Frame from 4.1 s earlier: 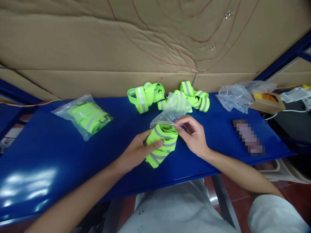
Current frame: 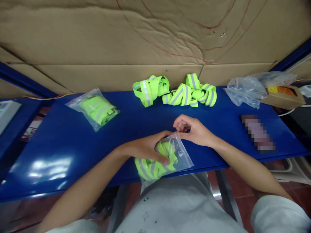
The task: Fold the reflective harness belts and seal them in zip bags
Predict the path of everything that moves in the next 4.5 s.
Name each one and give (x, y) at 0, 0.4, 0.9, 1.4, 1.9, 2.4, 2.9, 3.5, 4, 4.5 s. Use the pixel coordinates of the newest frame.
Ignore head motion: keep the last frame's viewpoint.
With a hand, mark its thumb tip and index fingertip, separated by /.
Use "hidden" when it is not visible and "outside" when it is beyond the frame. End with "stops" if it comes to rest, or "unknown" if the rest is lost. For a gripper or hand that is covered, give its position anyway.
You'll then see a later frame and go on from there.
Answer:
neon reflective harness belt: (155, 161) (152, 161) (151, 155) (151, 154) (155, 150) (156, 154) (157, 155) (156, 150) (158, 148) (162, 150)
clear zip bag: (163, 159) (159, 157) (157, 151) (156, 150) (158, 147) (158, 152) (159, 152) (157, 148) (159, 147) (163, 148)
left hand: (169, 163)/(177, 137) (170, 138)/(174, 137) (168, 130)/(168, 134) (166, 126)/(163, 130) (163, 122)/(160, 125) (167, 127)/(165, 130) (169, 130)/(168, 132) (167, 129)/(165, 129) (165, 124)/(168, 123) (162, 122)/(165, 128)
right hand: (173, 136)/(175, 129) (178, 126)/(173, 123) (172, 137)/(174, 137) (171, 139)/(174, 136) (171, 135)/(175, 135) (168, 136)/(172, 135) (169, 133)/(171, 134) (172, 133)/(175, 132) (174, 130)/(176, 128) (174, 129)/(175, 128)

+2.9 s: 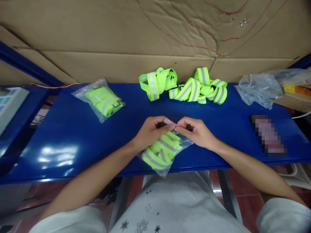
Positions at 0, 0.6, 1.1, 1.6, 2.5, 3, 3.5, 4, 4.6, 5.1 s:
neon reflective harness belt: (162, 150) (162, 145) (164, 143) (167, 145) (167, 141) (168, 131) (176, 136) (180, 137) (128, 81) (120, 91)
clear zip bag: (164, 148) (163, 143) (164, 142) (168, 143) (168, 137) (169, 130) (176, 135) (181, 135) (125, 77) (120, 89)
left hand: (176, 126)/(175, 127) (174, 124)/(171, 124) (172, 119)/(175, 118) (169, 117)/(171, 123) (165, 115)/(165, 116) (165, 131)/(165, 118) (174, 137)/(175, 130) (180, 160)/(183, 113) (115, 77)/(122, 82) (134, 100)/(135, 93)
right hand: (175, 129)/(177, 130) (179, 128)/(181, 128) (181, 126)/(183, 124) (181, 125)/(182, 124) (188, 123)/(189, 121) (197, 128)/(199, 129) (196, 134)/(199, 135) (195, 134)/(196, 133) (195, 114)/(193, 103) (182, 125)/(178, 118)

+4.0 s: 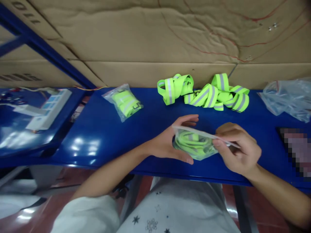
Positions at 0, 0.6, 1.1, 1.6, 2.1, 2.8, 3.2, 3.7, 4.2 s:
neon reflective harness belt: (195, 144) (148, 86) (140, 95) (135, 97) stops
clear zip bag: (196, 142) (145, 83) (140, 93) (134, 95) stops
neon reflective harness belt: (231, 95) (231, 95) (231, 95) (231, 94) (241, 85) (187, 114) (183, 123) (189, 117) (204, 132)
left hand: (194, 167)/(200, 120) (138, 83)/(143, 87) (152, 103)/(153, 97) (173, 116)/(176, 114) (179, 124)/(185, 121) (183, 121)/(186, 112) (168, 116)/(168, 105) (175, 120)/(175, 105) (182, 121)/(184, 114)
right hand: (211, 143)/(214, 142) (212, 121)/(210, 110) (196, 131)/(193, 123) (227, 107)/(237, 92) (262, 85)/(248, 96) (199, 137)/(192, 131) (193, 139)/(190, 129) (207, 134)/(193, 127) (198, 136)/(196, 115)

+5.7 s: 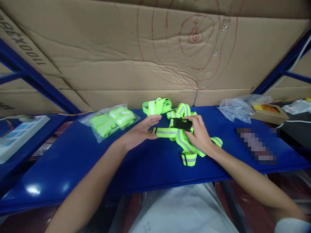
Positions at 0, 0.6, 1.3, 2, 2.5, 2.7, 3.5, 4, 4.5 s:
neon reflective harness belt: (187, 138) (185, 144) (178, 142) (179, 141) (180, 141) (181, 140) (182, 138) (180, 136) (178, 135)
left hand: (159, 137)/(162, 119) (176, 155)/(177, 145) (173, 166)/(175, 160) (173, 159)/(174, 153) (173, 156)/(173, 151) (172, 154)/(171, 147) (172, 149)/(170, 142) (171, 148)/(170, 140) (169, 152)/(168, 143)
right hand: (186, 130)/(185, 119) (182, 148)/(175, 143) (176, 165)/(167, 161) (175, 162)/(167, 152) (174, 160)/(166, 148) (172, 157)/(165, 138) (171, 151)/(166, 131) (172, 149)/(168, 132) (170, 154)/(169, 138)

